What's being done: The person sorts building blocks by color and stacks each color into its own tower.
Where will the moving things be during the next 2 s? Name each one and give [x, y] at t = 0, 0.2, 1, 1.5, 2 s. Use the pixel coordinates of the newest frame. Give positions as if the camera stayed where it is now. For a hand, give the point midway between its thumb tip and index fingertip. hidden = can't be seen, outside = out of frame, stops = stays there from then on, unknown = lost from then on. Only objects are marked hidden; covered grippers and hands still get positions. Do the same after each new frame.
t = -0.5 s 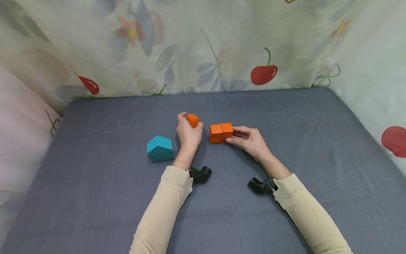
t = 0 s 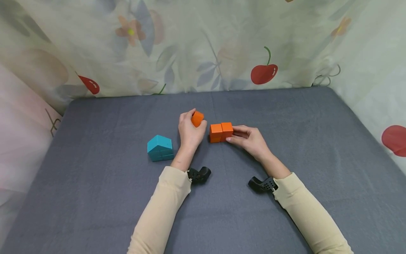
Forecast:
orange triangular block: [197, 119] [200, 119] [208, 116] [219, 122] [221, 124]
left hand: [200, 115] [203, 116] [212, 114] [222, 121] [225, 124]

